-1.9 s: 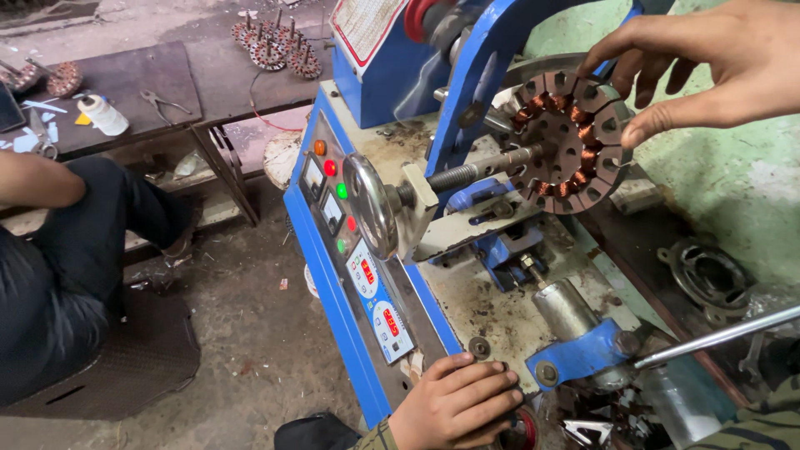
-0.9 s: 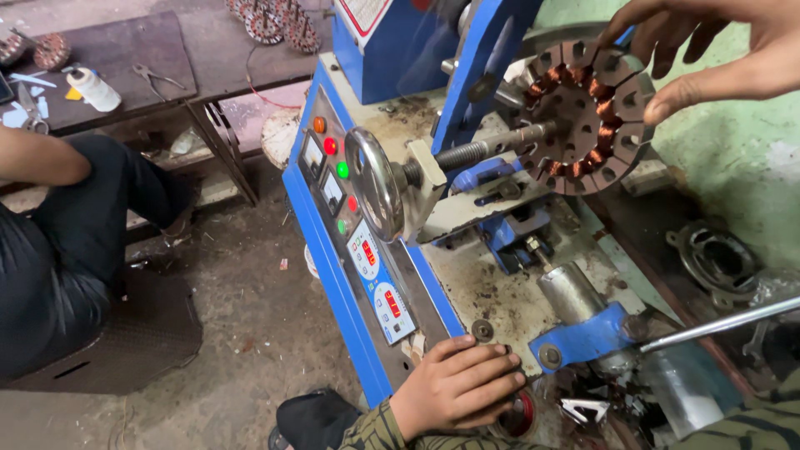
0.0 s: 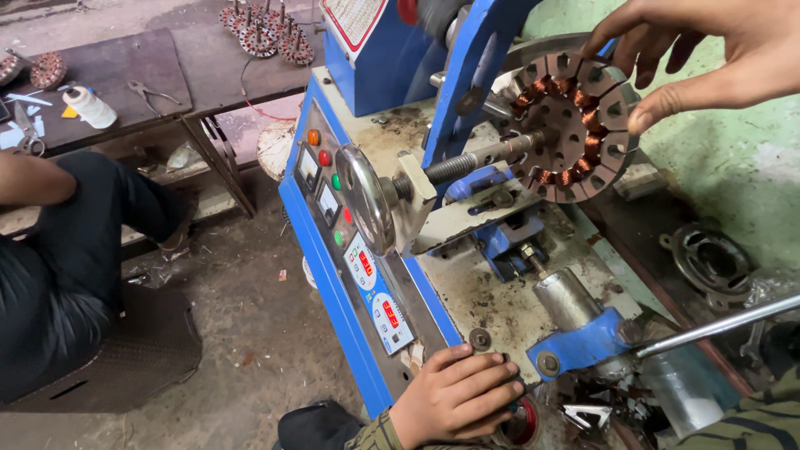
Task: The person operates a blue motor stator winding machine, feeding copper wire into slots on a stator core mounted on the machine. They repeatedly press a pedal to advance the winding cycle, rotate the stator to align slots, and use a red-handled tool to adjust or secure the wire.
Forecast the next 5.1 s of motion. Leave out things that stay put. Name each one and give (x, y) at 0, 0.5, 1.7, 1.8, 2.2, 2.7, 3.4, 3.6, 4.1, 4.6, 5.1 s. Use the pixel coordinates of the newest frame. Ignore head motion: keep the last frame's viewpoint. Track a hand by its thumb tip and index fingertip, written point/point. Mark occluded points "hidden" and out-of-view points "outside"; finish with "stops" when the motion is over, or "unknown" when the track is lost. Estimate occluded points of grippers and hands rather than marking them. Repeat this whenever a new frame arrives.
round stator core with copper windings: (569, 127) (567, 126) (564, 124) (562, 124) (560, 124) (555, 124) (560, 126) (565, 126) (568, 124) (592, 146) (591, 145)
red-handled metal lever: (720, 326) (720, 326) (720, 326) (720, 326) (720, 326) (720, 326) (720, 326) (720, 326) outside (618, 446) outside
left hand: (504, 412)/(516, 383) (503, 410)/(515, 382) (502, 408)/(512, 380) (502, 408)/(511, 380) (371, 291)/(382, 283) outside (410, 269)/(425, 288) (515, 224)/(529, 207) (538, 155)/(542, 119) (533, 174)/(519, 121) (524, 188)/(516, 144)
right hand: (629, 128)/(595, 45) (630, 125)/(597, 41) (627, 124)/(591, 39) (626, 125)/(589, 40) (617, 125)/(588, 42) (608, 122)/(570, 40) (617, 123)/(580, 37) (664, 81)/(662, 8) outside outside outside/(667, 448)

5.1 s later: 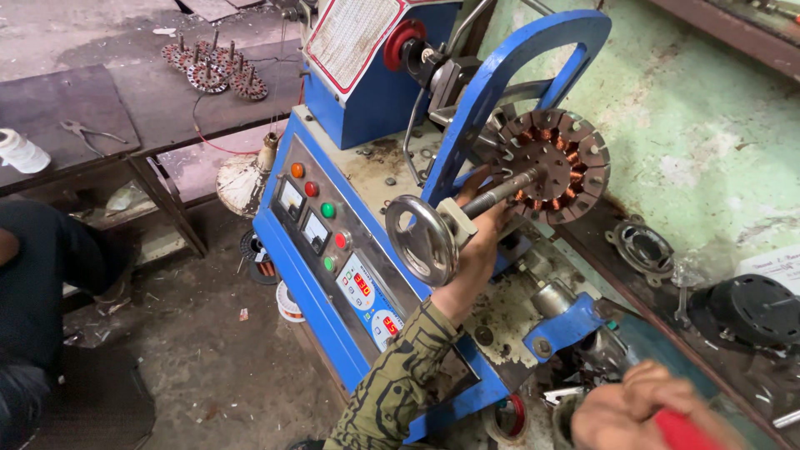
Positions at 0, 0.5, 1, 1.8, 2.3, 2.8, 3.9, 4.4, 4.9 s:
round stator core with copper windings: (552, 166) (539, 156) (539, 149) (538, 159) (544, 152) (536, 155) (541, 164) stops
red-handled metal lever: (650, 402) (709, 303) (706, 267) (645, 301) stops
left hand: (499, 204)/(486, 168) (486, 187)/(478, 159) (495, 175)/(488, 156) (348, 329)/(340, 304) (353, 318)/(333, 288) (337, 314)/(340, 279) (516, 377)/(525, 352) (515, 374)/(522, 352) (511, 371)/(518, 354)
right hand: (640, 421)/(639, 398) outside/(749, 273) (775, 241)/(779, 249) (513, 117)/(513, 105) (495, 109)/(502, 113) (507, 109)/(510, 108) (506, 134)/(500, 112) stops

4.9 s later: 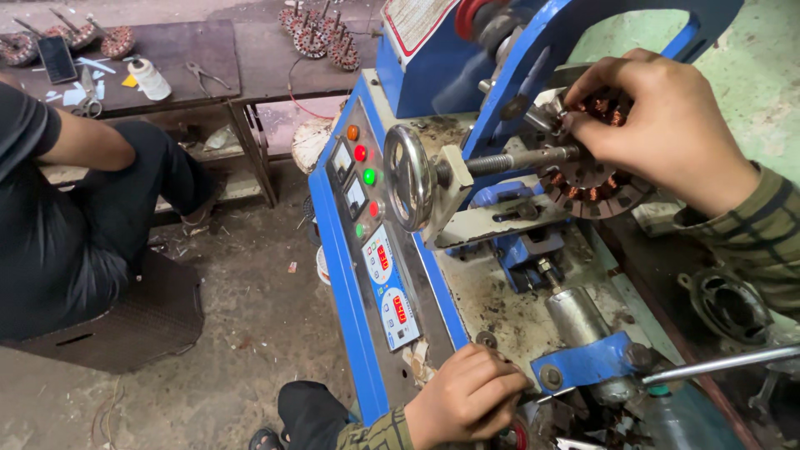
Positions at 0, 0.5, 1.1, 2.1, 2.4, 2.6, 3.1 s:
left hand: (512, 395)/(524, 379) (510, 402)/(523, 382) (510, 402)/(521, 381) (509, 412)/(519, 385) stops

